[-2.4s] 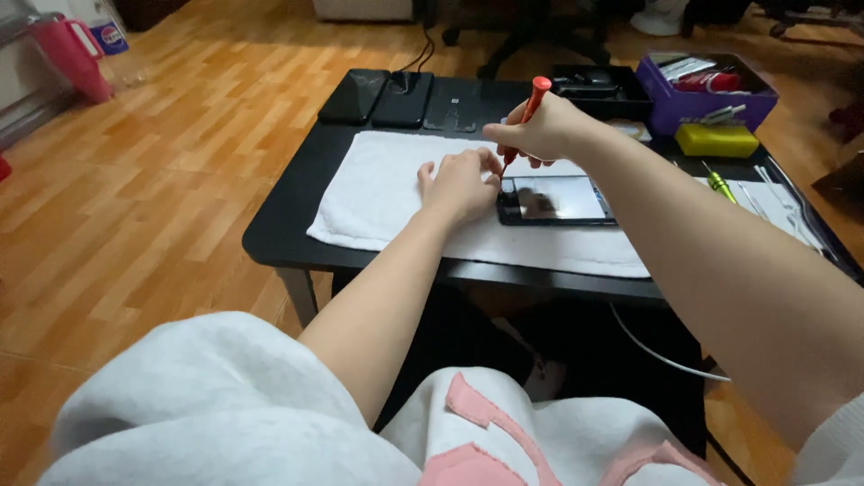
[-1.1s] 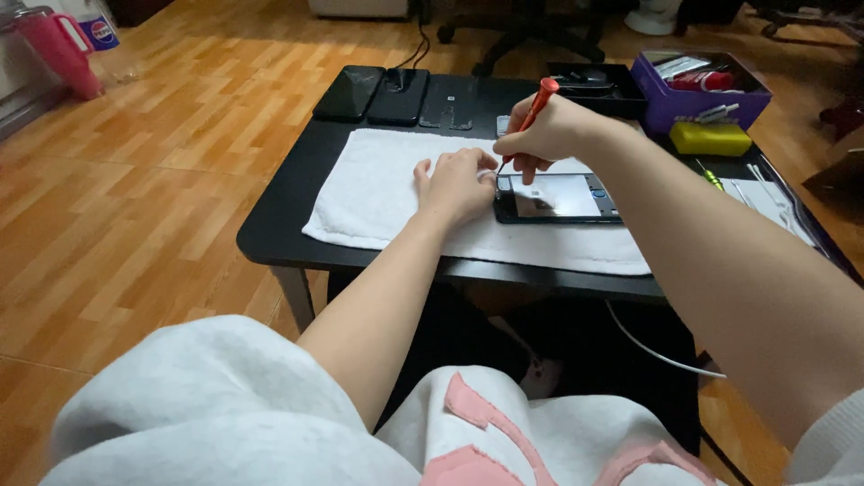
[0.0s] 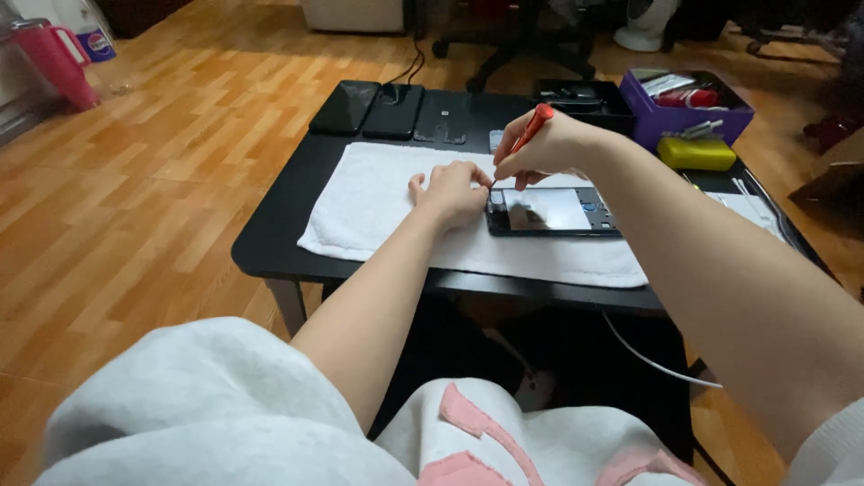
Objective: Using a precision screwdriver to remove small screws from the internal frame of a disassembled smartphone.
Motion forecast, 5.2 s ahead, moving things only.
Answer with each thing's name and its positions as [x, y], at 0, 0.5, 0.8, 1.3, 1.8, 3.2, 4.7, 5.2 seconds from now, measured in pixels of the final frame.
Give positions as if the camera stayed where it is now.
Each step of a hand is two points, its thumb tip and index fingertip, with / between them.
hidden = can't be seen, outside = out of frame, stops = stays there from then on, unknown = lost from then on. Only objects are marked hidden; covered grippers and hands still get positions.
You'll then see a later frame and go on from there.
right hand: [494, 178]/[497, 168] [480, 141]/[488, 168] [497, 166]/[501, 167] [500, 184]/[489, 178] [492, 164]/[502, 169] [498, 178]/[499, 167] [489, 167]/[483, 165] [496, 179]/[495, 166]

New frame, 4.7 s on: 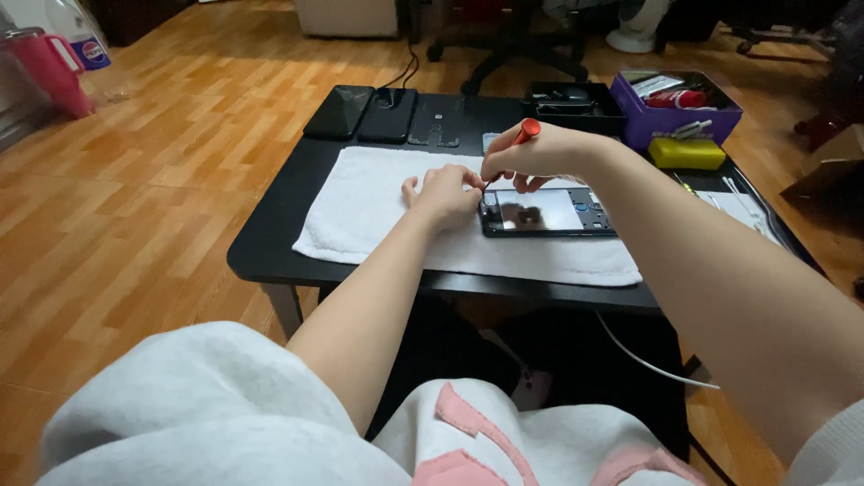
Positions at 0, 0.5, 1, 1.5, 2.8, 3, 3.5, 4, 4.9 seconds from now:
red precision screwdriver: [508, 154] [513, 154] [515, 148] [516, 150] [518, 151] [518, 154] [532, 144] [550, 157] [542, 166]
right hand: [482, 170]/[476, 168] [489, 182]/[487, 169] [499, 184]/[488, 179] [488, 175]/[493, 167] [489, 174]/[490, 168] [494, 181]/[491, 170] [504, 166]/[502, 157] [528, 144]/[516, 160] [519, 150]/[507, 160]

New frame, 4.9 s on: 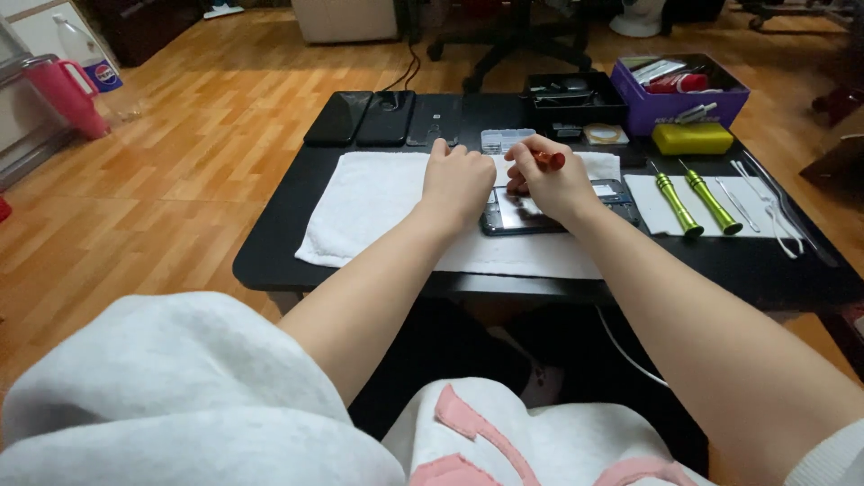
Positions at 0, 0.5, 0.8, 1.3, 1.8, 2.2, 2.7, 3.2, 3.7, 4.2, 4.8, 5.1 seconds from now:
red precision screwdriver: [537, 162] [545, 156] [544, 157] [541, 157] [531, 162] [520, 139] [509, 145] [489, 143] [478, 143] [489, 146] stops
left hand: [477, 185]/[479, 181] [477, 153]/[475, 152] [489, 146]/[490, 146] [481, 148]/[489, 150] [471, 135]/[479, 132] [467, 187]/[475, 174] [468, 191]/[475, 186] stops
right hand: [513, 147]/[503, 158] [529, 139]/[514, 150] [530, 138]/[515, 150] [526, 137]/[515, 154] [518, 150]/[513, 149] [499, 133]/[496, 166] [487, 145]/[486, 174] [463, 152]/[474, 170] [463, 172]/[462, 176] [463, 158]/[472, 182] [471, 194]/[470, 190] [453, 139]/[468, 176]

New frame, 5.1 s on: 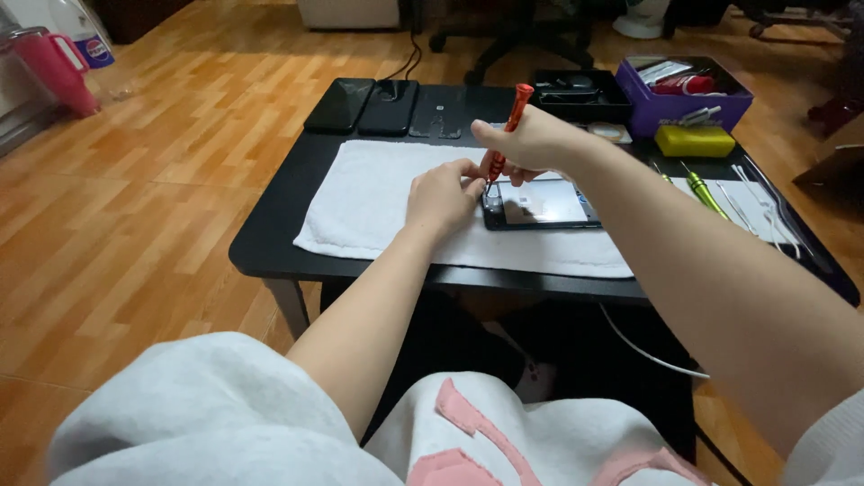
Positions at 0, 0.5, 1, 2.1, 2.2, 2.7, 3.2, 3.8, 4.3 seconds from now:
right hand: [469, 130]/[481, 168] [482, 174]/[487, 170] [472, 144]/[485, 165] [484, 163]/[491, 150] [482, 156]/[488, 151] [489, 164]/[493, 153] [466, 150]/[483, 163] [487, 174]/[486, 161] [467, 157]/[493, 164]

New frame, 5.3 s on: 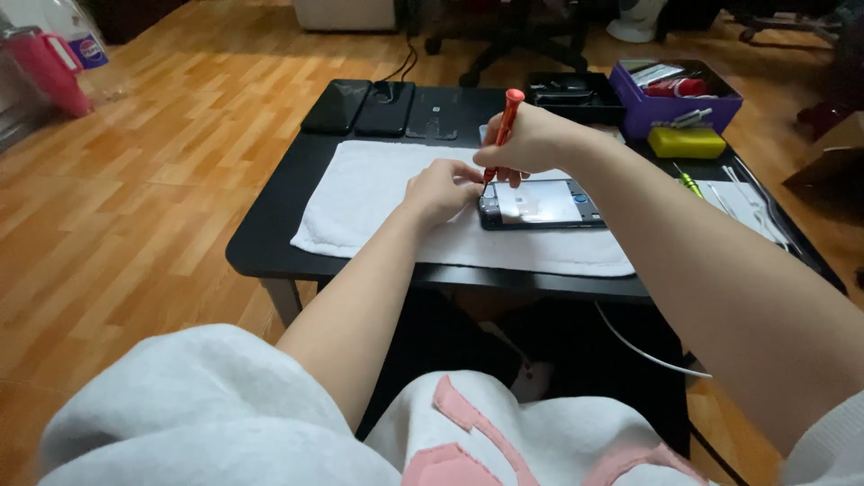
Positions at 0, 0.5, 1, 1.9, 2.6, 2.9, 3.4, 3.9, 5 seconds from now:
left hand: [485, 187]/[484, 179] [485, 189]/[483, 181] [487, 189]/[483, 180] [482, 187]/[484, 179] [486, 188]/[485, 179] [480, 189]/[481, 176] [466, 196]/[482, 191] [465, 198]/[484, 199] [466, 200]/[485, 198]
right hand: [476, 163]/[484, 165] [479, 173]/[476, 173] [483, 170]/[489, 170] [477, 161]/[485, 152] [486, 175]/[488, 169] [470, 157]/[479, 172] [482, 170]/[493, 171] [492, 183]/[482, 169] [489, 180]/[481, 173]

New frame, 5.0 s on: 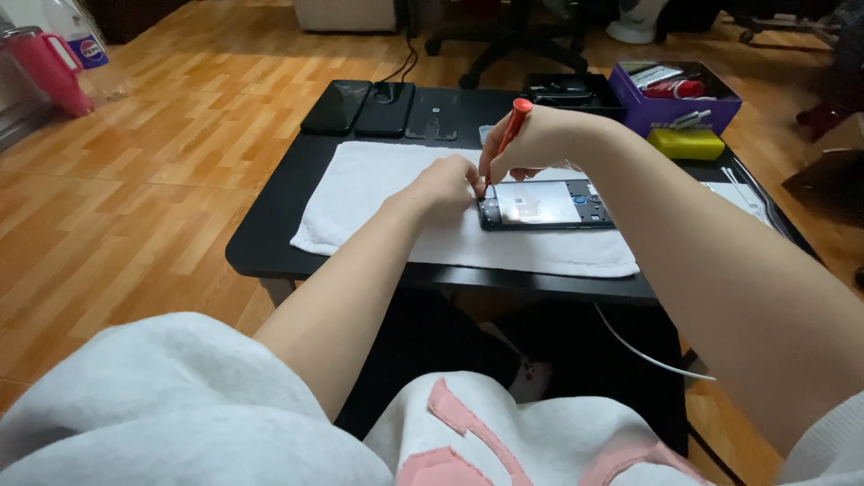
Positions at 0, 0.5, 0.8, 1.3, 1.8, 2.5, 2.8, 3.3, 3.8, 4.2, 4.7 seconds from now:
left hand: [466, 201]/[484, 198] [468, 203]/[485, 200] [471, 202]/[485, 200] [470, 203]/[485, 198] [468, 200]/[486, 200] [467, 203]/[485, 198] [471, 202]/[485, 197] [493, 199]/[482, 203] stops
right hand: [489, 181]/[481, 174] [482, 170]/[504, 177] [494, 184]/[483, 174] [481, 158]/[495, 168] [492, 183]/[479, 171] [484, 167]/[495, 170] [495, 184]/[478, 178] [486, 166]/[497, 171] [489, 177]/[479, 173] [478, 151]/[502, 168] [485, 174]/[483, 163]

